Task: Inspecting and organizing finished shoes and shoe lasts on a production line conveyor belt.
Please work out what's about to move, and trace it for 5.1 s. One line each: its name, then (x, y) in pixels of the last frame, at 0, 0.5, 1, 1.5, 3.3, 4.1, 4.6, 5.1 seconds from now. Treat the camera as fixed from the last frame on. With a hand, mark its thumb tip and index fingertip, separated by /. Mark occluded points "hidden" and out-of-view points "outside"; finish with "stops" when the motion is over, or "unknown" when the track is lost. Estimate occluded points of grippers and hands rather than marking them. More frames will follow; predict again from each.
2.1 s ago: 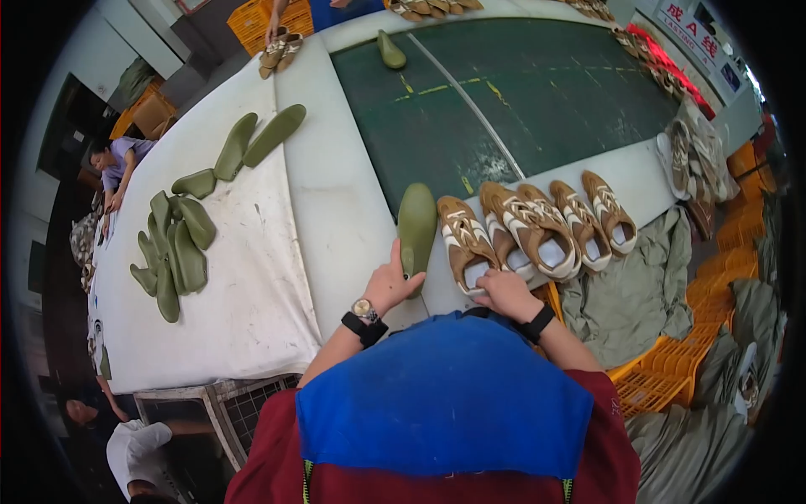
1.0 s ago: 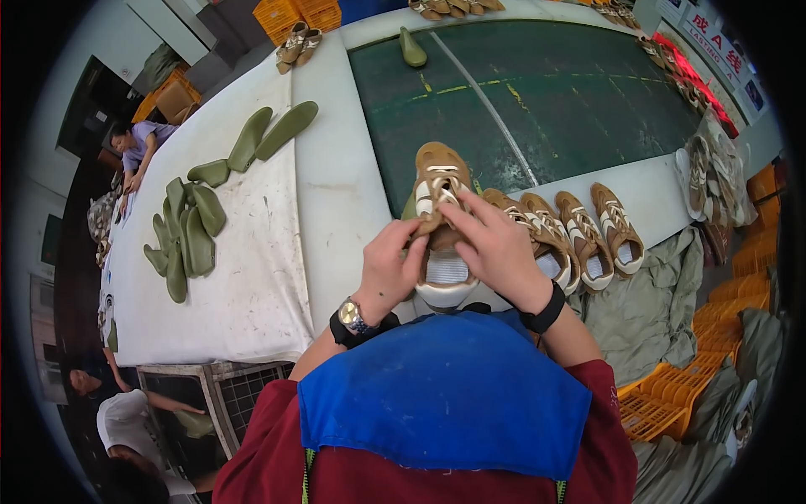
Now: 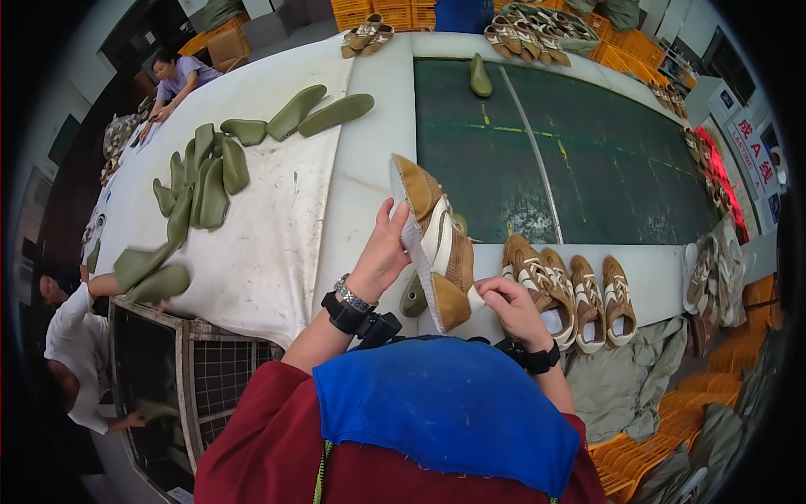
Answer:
green shoe last: (416, 292) (416, 292) (416, 292) (438, 258) (536, 185) stops
brown and white sneaker: (432, 243) (452, 261) (414, 252) (334, 238) (483, 138) (503, 127) stops
green shoe last: hidden (272, 218) (272, 218) (272, 218) (272, 218) (316, 233) (402, 251) (404, 241)
brown and white sneaker: (538, 287) (538, 287) (538, 287) (538, 287) (538, 287) (542, 284) (529, 255) (482, 270)
left hand: (401, 201)/(407, 199) (382, 192)/(389, 207) (386, 241)/(397, 247) (328, 237)/(345, 232) (390, 247)/(392, 240) (312, 248)/(296, 253) (402, 270)/(379, 256) (445, 204)/(446, 193)
right hand: (482, 298)/(474, 289) (522, 268)/(500, 264) (435, 244)/(430, 250) (403, 293)/(414, 280) (485, 162)/(489, 155) (571, 328)/(571, 305) (589, 291)/(571, 291) (554, 295)/(525, 290)

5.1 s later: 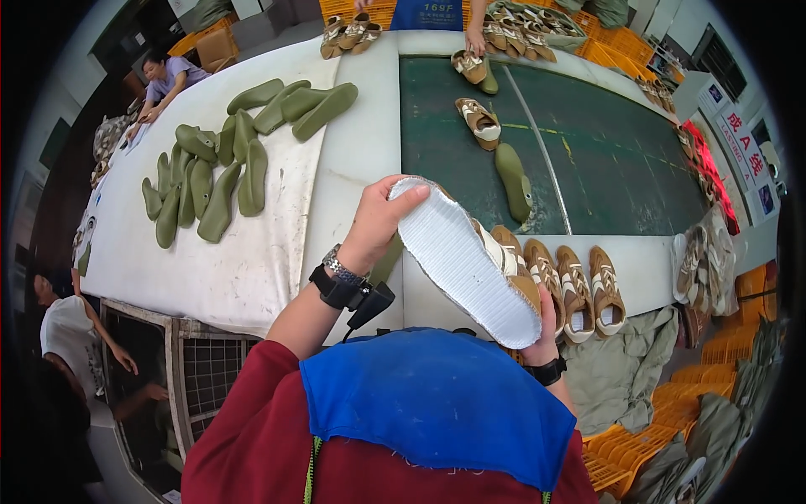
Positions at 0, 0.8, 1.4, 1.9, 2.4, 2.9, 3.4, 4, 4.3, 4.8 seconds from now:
green shoe last: (388, 258) (388, 258) (388, 258) (388, 258) (386, 239) (375, 225) (388, 237) (445, 186) (449, 180) (460, 186)
brown and white sneaker: (469, 262) (452, 224) (465, 227) (462, 226) (454, 268) (414, 234) (309, 223) (344, 229) (357, 231) (396, 188)
left hand: (427, 192)/(429, 183) (461, 261)/(431, 217) (450, 267)/(423, 204) (443, 258)/(438, 237) (388, 254)/(377, 219) (409, 254)/(403, 224) (318, 245)/(292, 222) (350, 255)/(325, 224) (361, 258)/(335, 230) (367, 231)/(352, 209)
right hand: (541, 284)/(511, 279) (458, 305)/(480, 299) (483, 266)/(491, 238) (475, 268)/(490, 245) (468, 274)/(471, 250) (439, 270)/(441, 246) (359, 283)/(361, 264) (442, 219)/(439, 210) (441, 220)/(437, 210) (413, 207)/(411, 199)

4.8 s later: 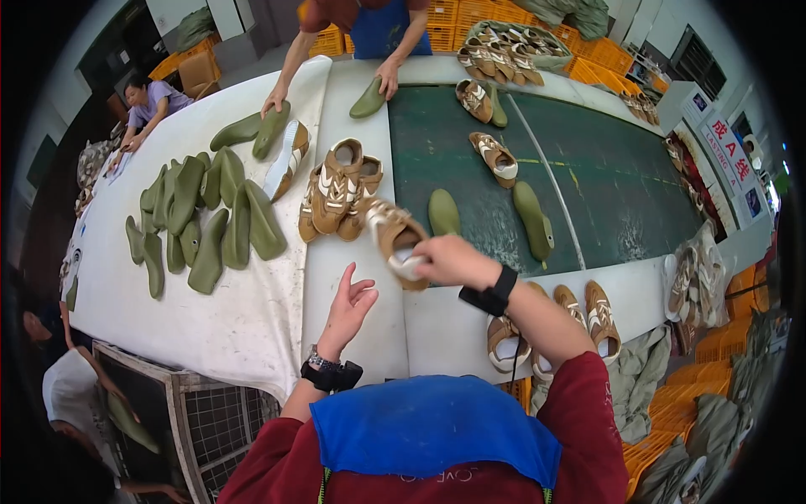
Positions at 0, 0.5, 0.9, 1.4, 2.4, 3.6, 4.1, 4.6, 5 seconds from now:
brown and white sneaker: (395, 241) (416, 160) (441, 159) stops
bunch of brown sneakers: (338, 192) (338, 192) (340, 191) (366, 238) (399, 353) (398, 317) (393, 315) (385, 319) (438, 318)
brown and white sneaker: (287, 160) (287, 160) (295, 148) (338, 202) (396, 306) (462, 306) (450, 301) (442, 301) (494, 318)
left hand: (371, 293)/(352, 267) (328, 224)/(295, 196) (302, 165)/(269, 147) (349, 220)/(345, 235) (372, 309)/(368, 285) (372, 305)/(355, 290) (378, 325)/(352, 293) (372, 341)/(353, 307) (424, 337)/(414, 307)
right hand: (419, 269)/(415, 258) (416, 196)/(418, 180) (369, 206)/(390, 207) (377, 257)/(373, 257) (415, 333)/(415, 311) (425, 335)/(450, 325) (430, 339)/(441, 310) (424, 346)/(436, 318) (472, 351)/(485, 324)

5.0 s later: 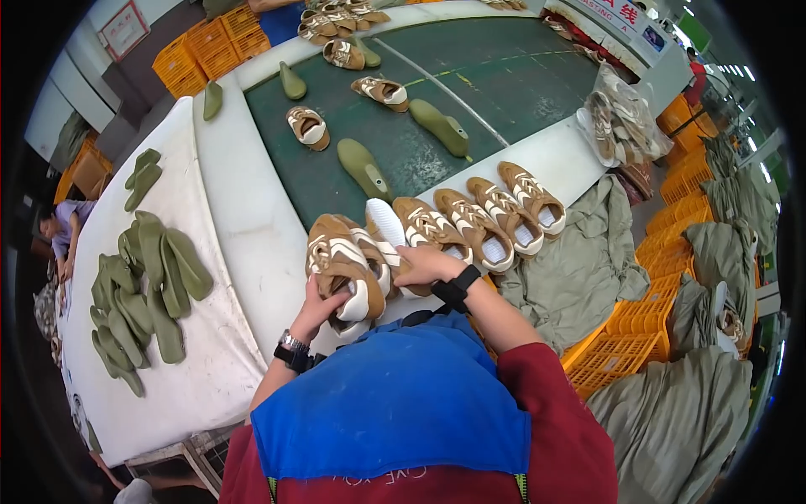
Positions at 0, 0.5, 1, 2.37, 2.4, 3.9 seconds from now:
bunch of brown sneakers: (348, 270) (384, 261) (394, 262) (385, 268) stops
brown and white sneaker: (394, 243) (435, 244) (490, 227) stops
brown and white sneaker: hidden hidden hidden (368, 250) (368, 250) (347, 241)
left hand: (345, 293)/(329, 272) (375, 280)/(366, 256) (372, 285)/(353, 247) (355, 258)/(349, 231) (351, 253)/(345, 232) (353, 275)/(333, 250)
right hand: (397, 284)/(402, 255) (452, 245)/(449, 232) (531, 226)/(531, 219) (388, 253)/(383, 234) (388, 253)/(383, 233) (379, 267)/(379, 242)

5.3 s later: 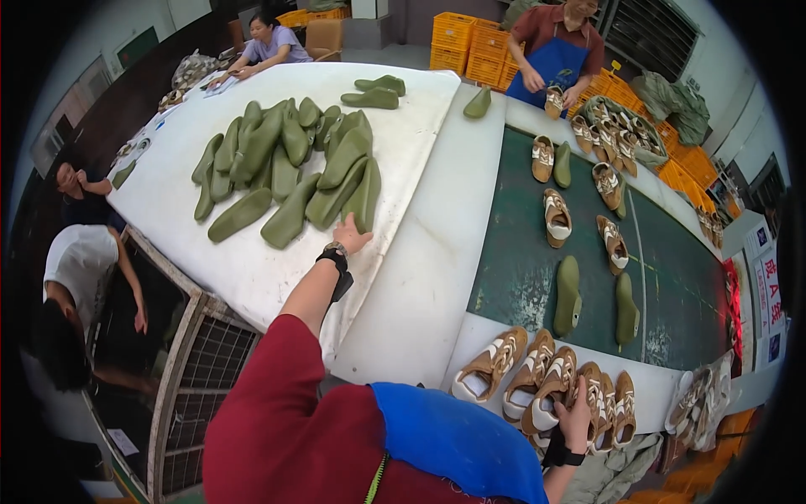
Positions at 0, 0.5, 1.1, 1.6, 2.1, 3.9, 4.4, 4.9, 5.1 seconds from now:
green shoe last: (363, 197) (409, 216) (444, 258) (505, 273) (500, 266) (678, 341) stops
brown and white sneaker: (552, 389) (550, 392) (544, 389) (545, 386) (533, 384) (538, 347) (532, 354) stops
left hand: (372, 237)/(352, 213) (377, 256)/(385, 233) (419, 266)/(421, 242) (471, 284)/(481, 262) (473, 267)/(474, 243) (504, 358)/(529, 339) (509, 366)/(531, 345) (500, 362)/(521, 346) (502, 365)/(519, 350)
right hand: (558, 408)/(584, 377) (555, 408)/(575, 381) (545, 405)/(565, 383) (546, 400)/(564, 377) (535, 401)/(552, 379) (519, 373)/(544, 350) (523, 374)/(541, 352) (525, 374)/(541, 360) (523, 375)/(539, 361)

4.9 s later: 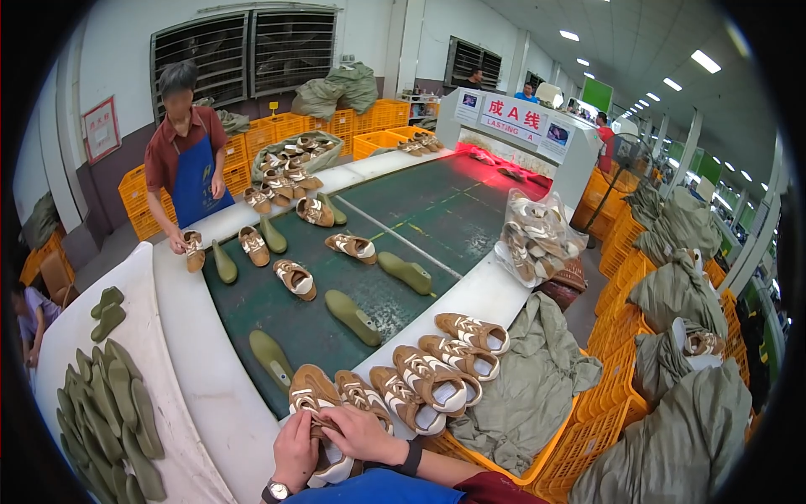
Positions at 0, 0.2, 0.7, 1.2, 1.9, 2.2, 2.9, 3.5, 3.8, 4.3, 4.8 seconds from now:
left hand: (313, 435)/(307, 414) (315, 436)/(308, 418) (316, 432)/(310, 430) (318, 432)/(313, 423) (318, 443)/(311, 445) (327, 446)/(316, 421) (321, 431)/(318, 421) (309, 440)/(312, 427) stops

